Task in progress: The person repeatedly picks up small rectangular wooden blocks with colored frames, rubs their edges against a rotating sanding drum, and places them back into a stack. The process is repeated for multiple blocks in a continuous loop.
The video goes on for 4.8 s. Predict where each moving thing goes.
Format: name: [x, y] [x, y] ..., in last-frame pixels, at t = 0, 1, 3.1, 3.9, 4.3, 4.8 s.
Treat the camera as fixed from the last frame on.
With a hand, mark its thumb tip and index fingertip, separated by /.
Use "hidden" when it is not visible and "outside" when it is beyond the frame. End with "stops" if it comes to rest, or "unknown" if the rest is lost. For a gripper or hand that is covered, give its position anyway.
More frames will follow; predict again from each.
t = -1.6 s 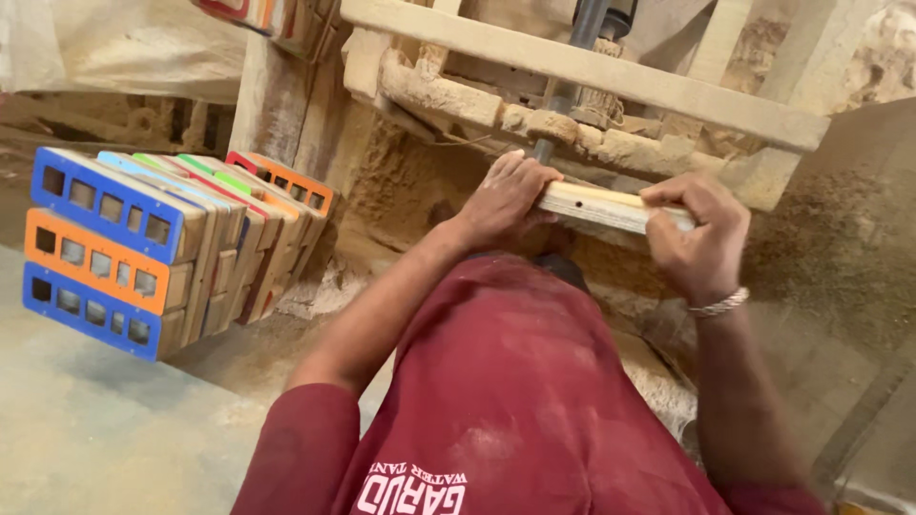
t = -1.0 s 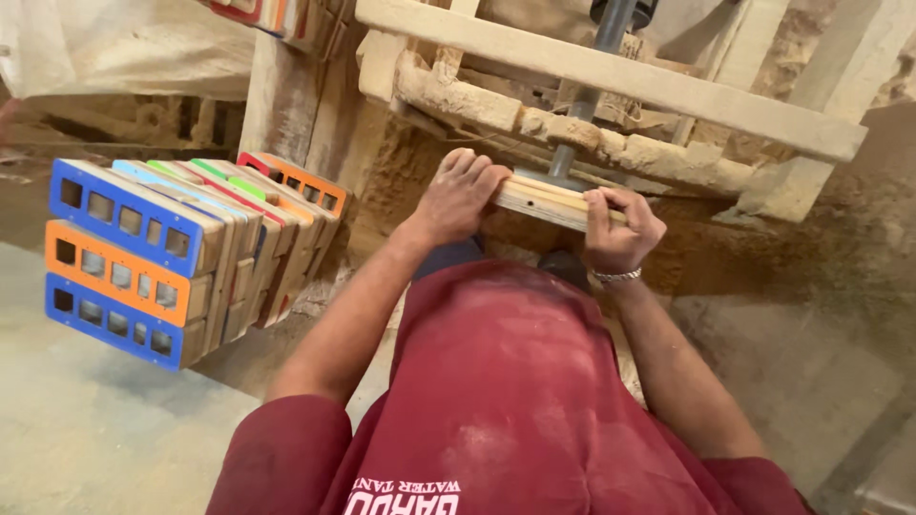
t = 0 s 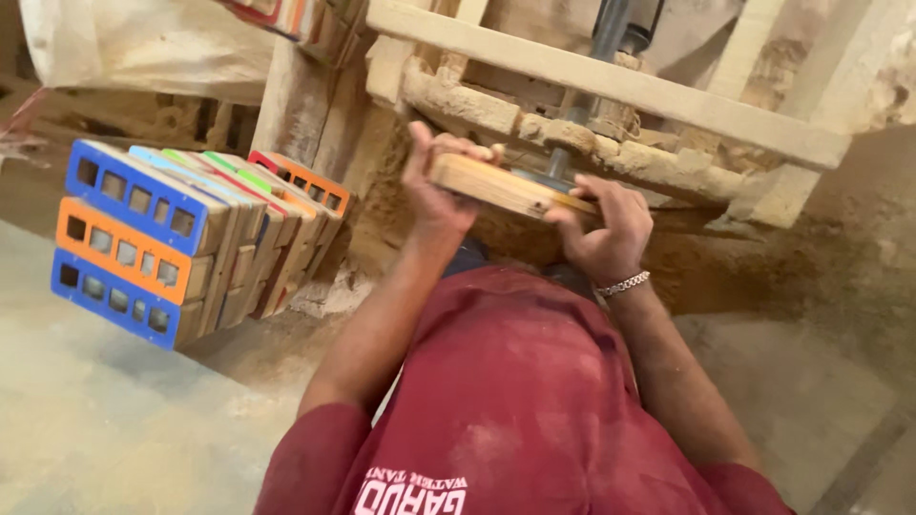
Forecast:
wooden block with side hole: [512, 189] [467, 189] hidden hidden hidden hidden
wooden block with blue frame: [140, 196] [140, 196] [140, 196] [153, 251] [463, 226] [627, 317]
left hand: [407, 126]/[451, 153] [412, 145]/[443, 164] [465, 195]/[467, 208] [261, 256]/[245, 268] [561, 283]/[546, 260] [558, 212]/[570, 219]
right hand: [556, 204]/[580, 186] [476, 189]/[491, 165] unknown

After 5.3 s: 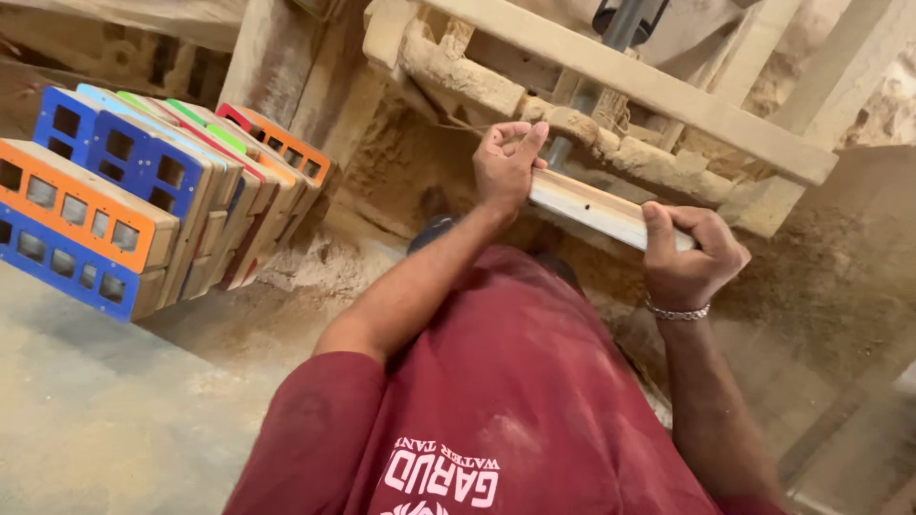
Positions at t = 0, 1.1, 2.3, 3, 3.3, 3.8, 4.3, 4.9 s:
wooden block with blue frame: [601, 213] [487, 167] [477, 155] [651, 232] [637, 238] [530, 192] [513, 166] [495, 192]
left hand: [539, 132]/[528, 133] [353, 106]/[403, 112] [414, 107]/[449, 133] [573, 230]/[580, 183] [569, 232]/[582, 198] [478, 190]/[491, 161] [427, 141]/[423, 91] [416, 121]/[446, 156]
right hand: [651, 208]/[663, 218] [593, 163]/[576, 173] [482, 167]/[496, 145] [680, 233]/[701, 210] [682, 224]/[693, 225] [582, 183]/[587, 182] [603, 161]/[606, 165] [480, 201]/[515, 180]

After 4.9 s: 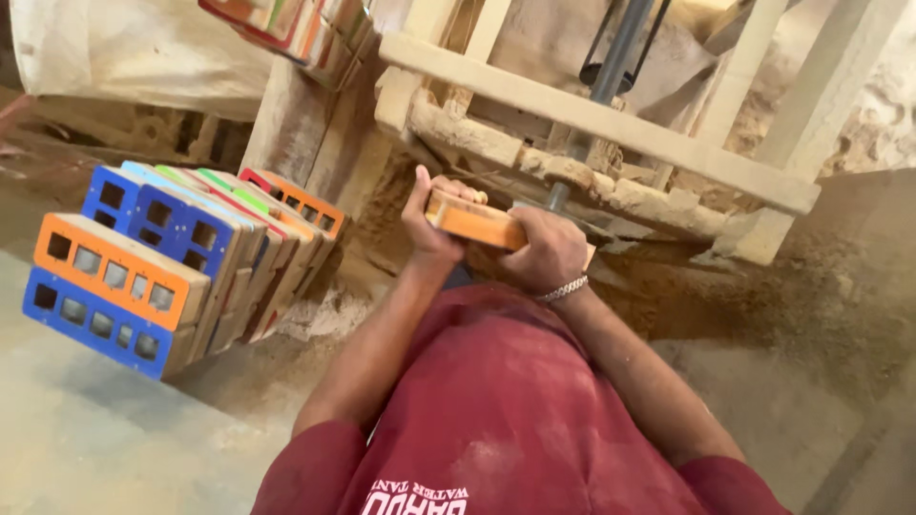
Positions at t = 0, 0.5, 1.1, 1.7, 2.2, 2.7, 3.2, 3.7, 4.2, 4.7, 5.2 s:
wooden block with blue frame: [494, 229] [444, 226] [609, 243] outside outside hidden hidden hidden hidden hidden hidden
wooden block with orange frame: [114, 270] [114, 270] [114, 270] [114, 270] [114, 270] [114, 270] [106, 326] [104, 328] [464, 288] [616, 381] [633, 321]
left hand: [416, 167]/[446, 196] [388, 177]/[424, 197] [563, 195]/[566, 179] [654, 287]/[654, 283] [597, 275]/[597, 277] [519, 241]/[518, 227] [217, 350]/[149, 341] [203, 346]/[139, 340] [563, 338]/[514, 316] [565, 276]/[556, 297] [555, 219]/[551, 223]
right hand: [480, 236]/[513, 215] [456, 232]/[470, 205] [599, 289]/[644, 263] unknown

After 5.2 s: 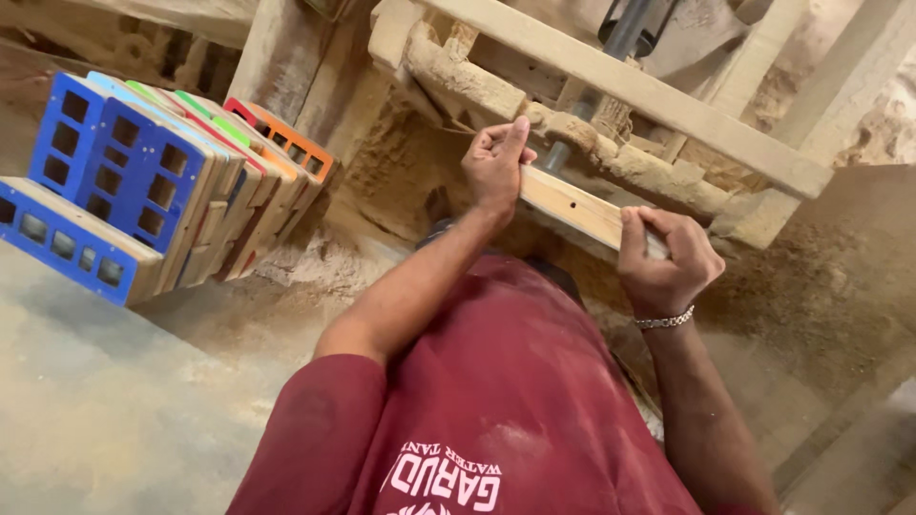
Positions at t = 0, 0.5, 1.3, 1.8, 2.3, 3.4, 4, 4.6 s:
wooden block with orange frame: [584, 215] [521, 195] [511, 176] [503, 169] [473, 143] [626, 238] [497, 185] [499, 175]
left hand: [525, 123]/[522, 130] [468, 118]/[461, 126] [398, 109]/[450, 129] [418, 110]/[451, 138] [406, 102]/[445, 127] [558, 219]/[572, 192] [451, 188]/[456, 150] [381, 109]/[444, 131]
right hand: [634, 206]/[647, 212] [579, 198]/[582, 208] [582, 191]/[586, 196] [516, 181]/[518, 163] [476, 163]/[503, 137] [684, 224]/[694, 230] [552, 175]/[560, 176] [565, 195]/[582, 194]

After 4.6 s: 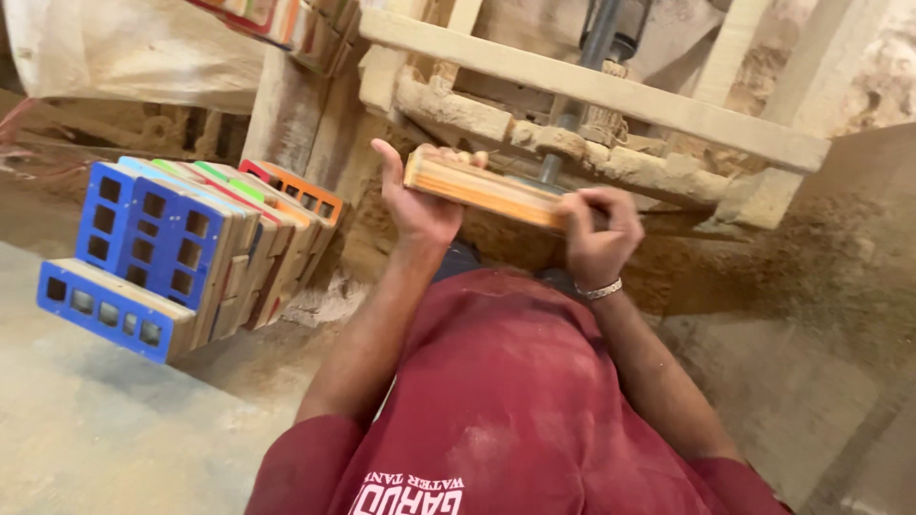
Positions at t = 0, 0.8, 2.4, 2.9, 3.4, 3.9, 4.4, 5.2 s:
wooden block with orange frame: [494, 190] [456, 193] outside hidden hidden hidden hidden hidden
wooden block with blue frame: [109, 310] [109, 310] [109, 310] [109, 310] [109, 310] [131, 317] [365, 244] [645, 322]
left hand: [377, 143]/[438, 155] [389, 147]/[430, 171] [698, 253]/[700, 226] [593, 243]/[588, 223] [278, 272]/[192, 271] [222, 343]/[159, 332] [463, 297]/[399, 283] [576, 229]/[585, 239]
right hand: [564, 199]/[581, 196] [477, 204]/[489, 175] outside unknown

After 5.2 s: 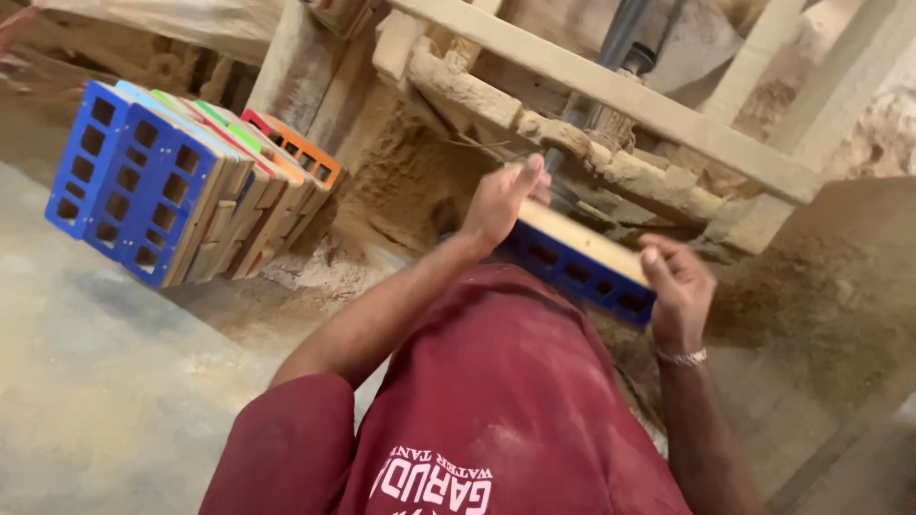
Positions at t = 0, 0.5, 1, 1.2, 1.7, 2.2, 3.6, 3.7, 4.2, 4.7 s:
wooden block with blue frame: [580, 265] [584, 213] [509, 183] [475, 169] [505, 171] [511, 168] [633, 227] [619, 226] [522, 181] [481, 149]
left hand: [528, 161]/[541, 184] [541, 138]/[536, 148] [470, 121]/[462, 127] [430, 106]/[421, 116] [405, 105]/[442, 131] [420, 114]/[445, 138] [568, 231]/[578, 192] [558, 225]/[569, 190] [469, 193]/[480, 162] [428, 167]/[420, 102]
right hand: [645, 254]/[647, 240] [630, 208]/[646, 215] [563, 187]/[570, 190] [529, 169]/[536, 173] [560, 195]/[580, 191] [512, 186]/[516, 167] [683, 232]/[683, 232] [668, 221]/[677, 222] [567, 188]/[571, 189] [542, 155]/[542, 158]

